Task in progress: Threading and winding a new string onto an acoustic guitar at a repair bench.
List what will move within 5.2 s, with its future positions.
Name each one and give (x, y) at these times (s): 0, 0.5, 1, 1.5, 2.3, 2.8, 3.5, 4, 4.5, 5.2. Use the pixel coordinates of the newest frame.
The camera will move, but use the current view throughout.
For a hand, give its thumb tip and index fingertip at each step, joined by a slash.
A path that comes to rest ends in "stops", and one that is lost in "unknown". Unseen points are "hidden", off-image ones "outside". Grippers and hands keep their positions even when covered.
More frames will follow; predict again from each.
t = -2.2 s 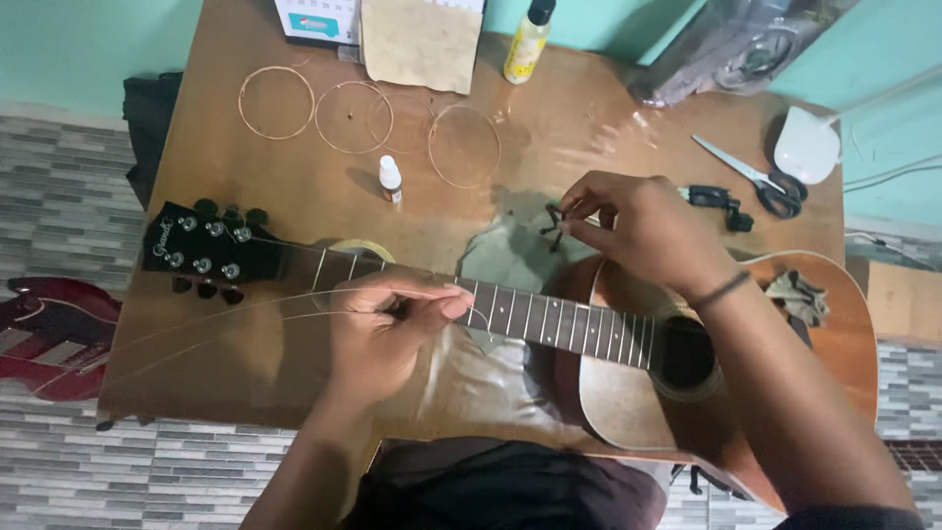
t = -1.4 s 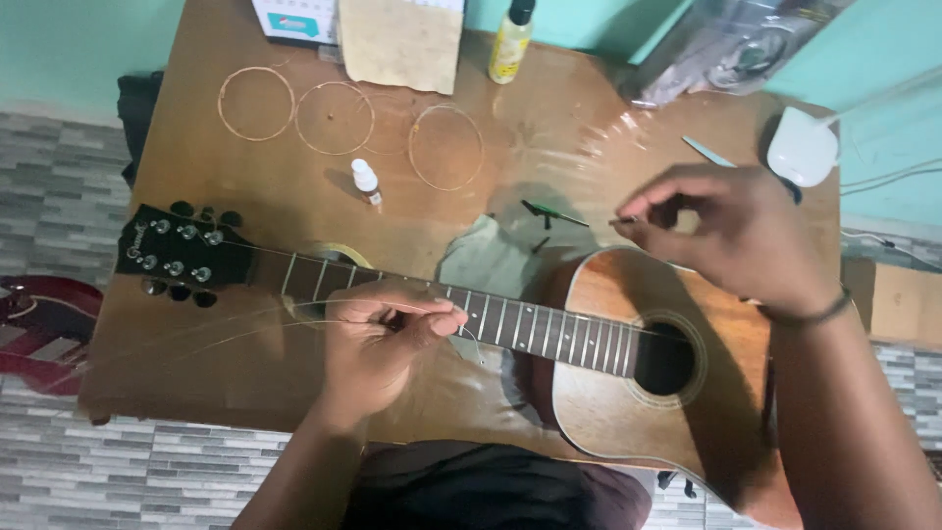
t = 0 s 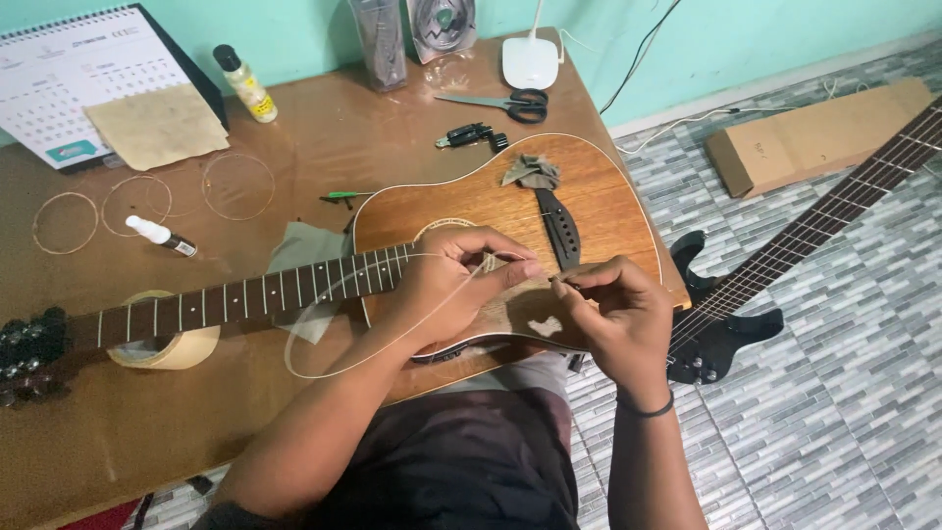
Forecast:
thin steel guitar string: (331, 317) (321, 277) (470, 211) (511, 183) (522, 195) (488, 204) (483, 171) (482, 178) (519, 150) (539, 149)
small black bridge pin: (558, 277) (557, 269) (593, 209) (590, 207) (575, 209) (586, 192) (572, 213) (580, 214) (602, 213) (592, 215)
left hand: (541, 270)/(537, 256) (551, 284)/(552, 267) (555, 213)/(549, 206) (551, 202)/(548, 203) (559, 220)/(566, 199) (553, 211)/(536, 202) (558, 206)/(534, 194) (556, 210)/(525, 192) (552, 210)/(528, 180) (560, 214)/(542, 181)
right hand: (558, 288)/(575, 285) (553, 286)/(573, 281) (594, 219)/(604, 219) (590, 216)/(595, 217) (582, 210)/(579, 207) (601, 196)/(599, 198) (573, 223)/(584, 223) (581, 226)/(597, 216) (604, 218)/(613, 212) (596, 223)/(595, 205)

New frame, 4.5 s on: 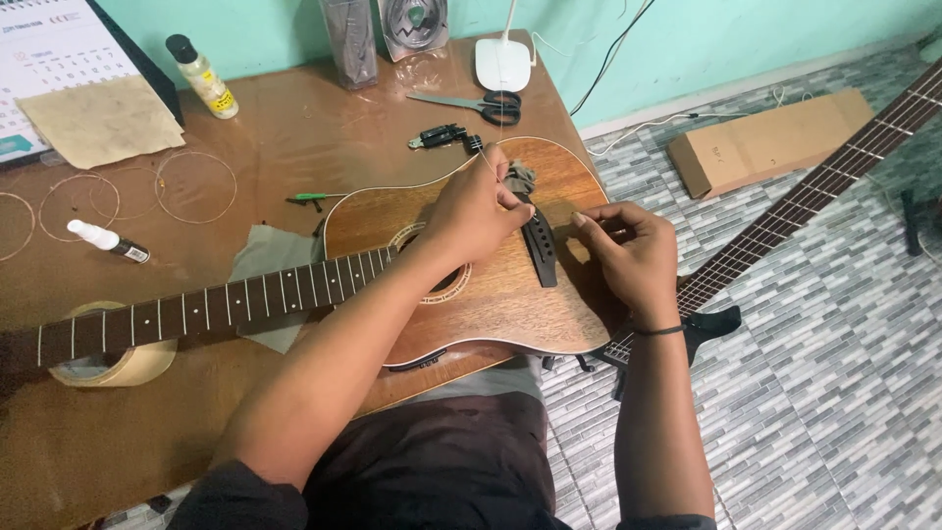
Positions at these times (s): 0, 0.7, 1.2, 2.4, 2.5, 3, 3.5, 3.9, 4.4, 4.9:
thin steel guitar string: (493, 152) (513, 150) (500, 159) (484, 163) (483, 162) (482, 157) (479, 163) (478, 168) (481, 177) (491, 185)
small black bridge pin: (575, 215) (566, 217) (557, 214) (524, 213) (525, 213) (527, 215) (527, 217) (527, 219) hidden hidden
small crumpled grey-brown rag: (520, 178) (520, 178) (520, 178) (520, 178) (520, 178) (520, 178) (508, 182) (550, 211) (529, 219) (528, 223)
left hand: (527, 212)/(503, 182) (534, 216)/(516, 183) (530, 218)/(512, 187) (517, 213)/(502, 194) (517, 211)/(502, 195) (507, 208)/(492, 194) (508, 216)/(495, 203) (509, 216)/(498, 208) (514, 216)/(500, 207) (520, 221)/(506, 212)
right hand: (576, 220)/(585, 214) (570, 224)/(568, 207) (565, 221)/(563, 220) (536, 223)/(543, 217) (535, 225)/(544, 217) (546, 217)/(552, 217) (503, 179)/(508, 166) (575, 214)/(569, 198) (548, 224)/(556, 220) (542, 224)/(540, 214)

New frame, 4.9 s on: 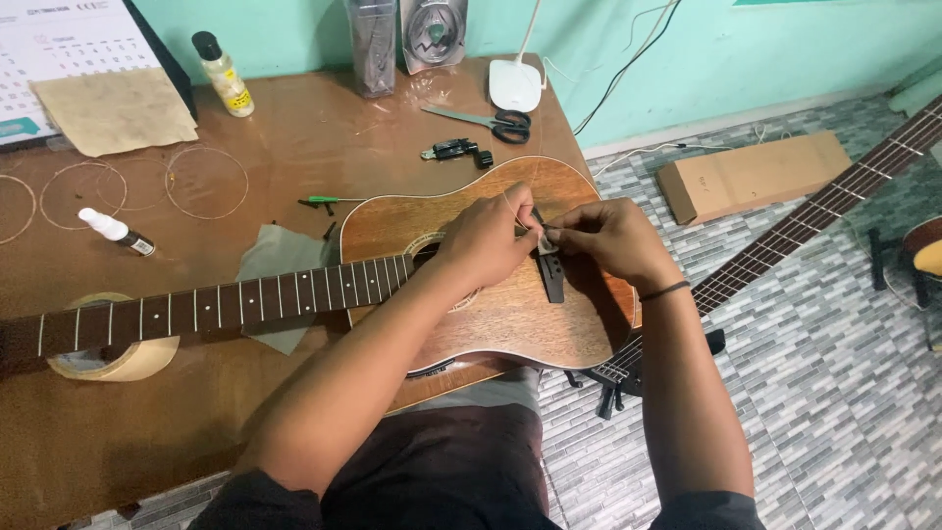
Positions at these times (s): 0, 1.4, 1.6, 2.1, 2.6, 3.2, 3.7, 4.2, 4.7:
thin steel guitar string: (511, 200) (523, 201) (519, 205) (507, 189) (523, 207) (529, 214) (429, 239) (125, 314) outside
small crumpled grey-brown rag: (546, 238) (559, 230) (547, 225) (564, 166) (549, 229) (559, 220) (540, 202) (548, 197) (548, 197)
left hand: (536, 236)/(524, 227) (535, 239)/(518, 221) (536, 240)/(518, 225) (536, 244)/(518, 229) (552, 246)/(530, 224) (551, 240)/(527, 223) (406, 174)/(353, 192) outside outside
right hand: (554, 240)/(552, 231) (577, 239)/(574, 225) (561, 238)/(558, 208) (565, 180)/(564, 182) (560, 242)/(559, 237) (564, 228)/(569, 230) (528, 207)/(521, 192) (309, 276)/(323, 286) outside

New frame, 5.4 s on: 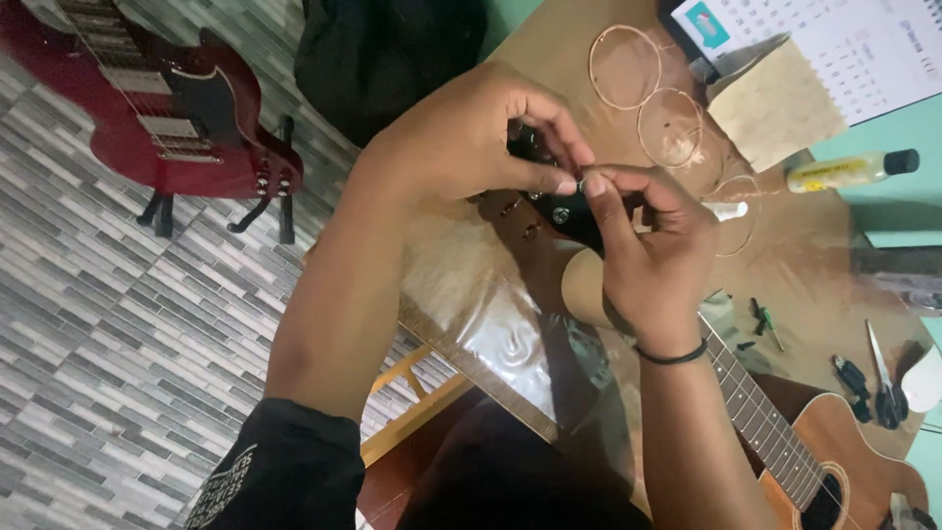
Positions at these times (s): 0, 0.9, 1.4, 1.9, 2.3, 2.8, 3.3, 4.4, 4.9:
thin steel guitar string: (583, 177) (585, 174) (602, 174) (582, 181) (583, 176) (586, 176) (582, 187) (579, 176) (579, 169)
left hand: (576, 196)/(587, 175) (576, 178)/(581, 146) unknown
right hand: (595, 180)/(595, 179) (593, 177)/(596, 179) (610, 175)/(624, 195) (583, 183)/(597, 177) (583, 182)/(595, 181) (588, 184)/(593, 191) (588, 175)/(593, 179) stops

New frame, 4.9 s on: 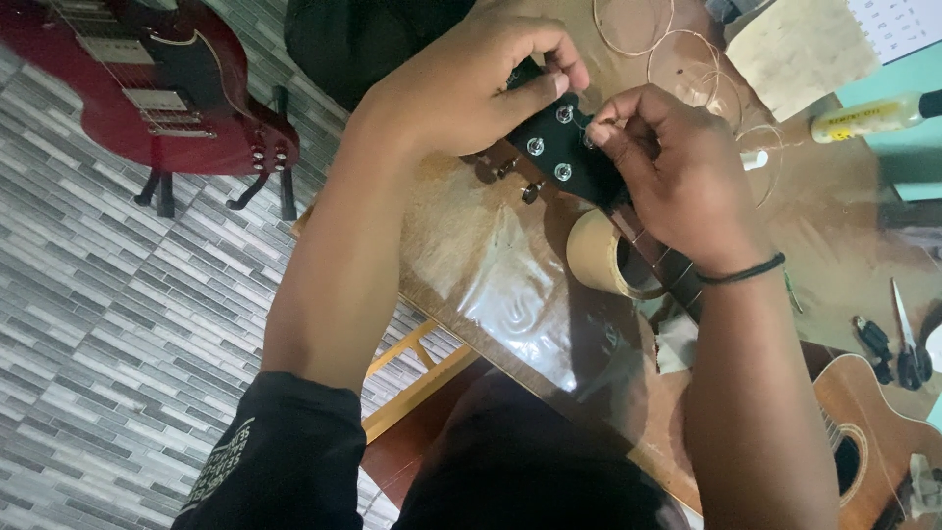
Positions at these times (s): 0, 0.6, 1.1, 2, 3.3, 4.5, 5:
thin steel guitar string: (584, 118) (578, 112) (573, 100) (586, 97) (580, 101) (614, 155) (610, 146)
left hand: (563, 80)/(577, 85) (570, 96)/(569, 94) (570, 77)/(559, 72) (581, 62)/(558, 75) (582, 91)/(572, 91) (586, 84)/(580, 92) (591, 67)/(578, 80)
right hand: (599, 129)/(604, 124) (587, 124)/(596, 121) (573, 128)/(580, 108) (599, 103)/(606, 95) (567, 104)/(618, 92) (655, 195)/(663, 203) (647, 190)/(656, 196)

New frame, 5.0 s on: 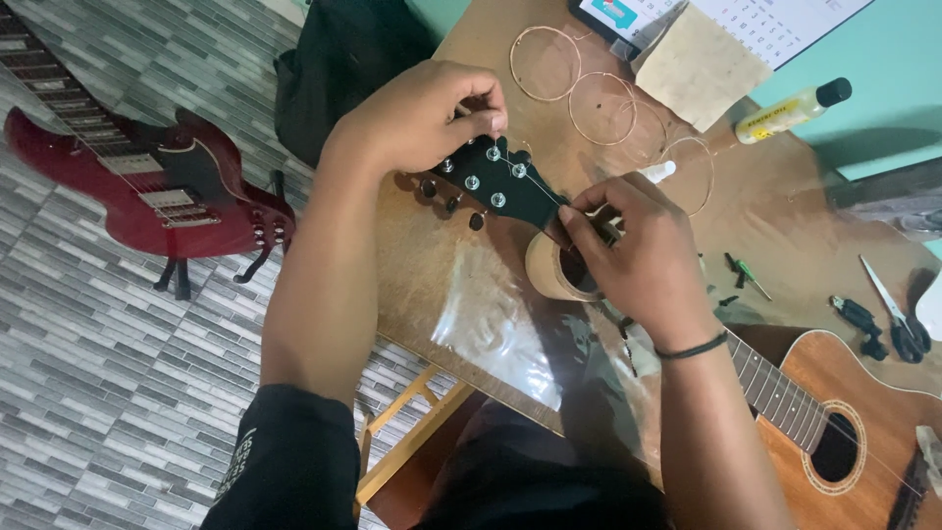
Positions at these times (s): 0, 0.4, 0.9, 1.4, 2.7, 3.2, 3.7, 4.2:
thin steel guitar string: (533, 181) (508, 159) (500, 144) (503, 144) (538, 190) stops
left hand: (503, 122)/(497, 133) (498, 121)/(484, 129) (507, 125)/(493, 134) (499, 152)/(494, 152) (488, 135)/(468, 140) stops
right hand: (571, 212)/(580, 216) (512, 172)/(513, 159) (499, 156)/(510, 154) (504, 152)/(513, 153) (500, 135)/(517, 158) (499, 138)/(505, 153) (505, 140)/(495, 142) (522, 103)/(515, 141)

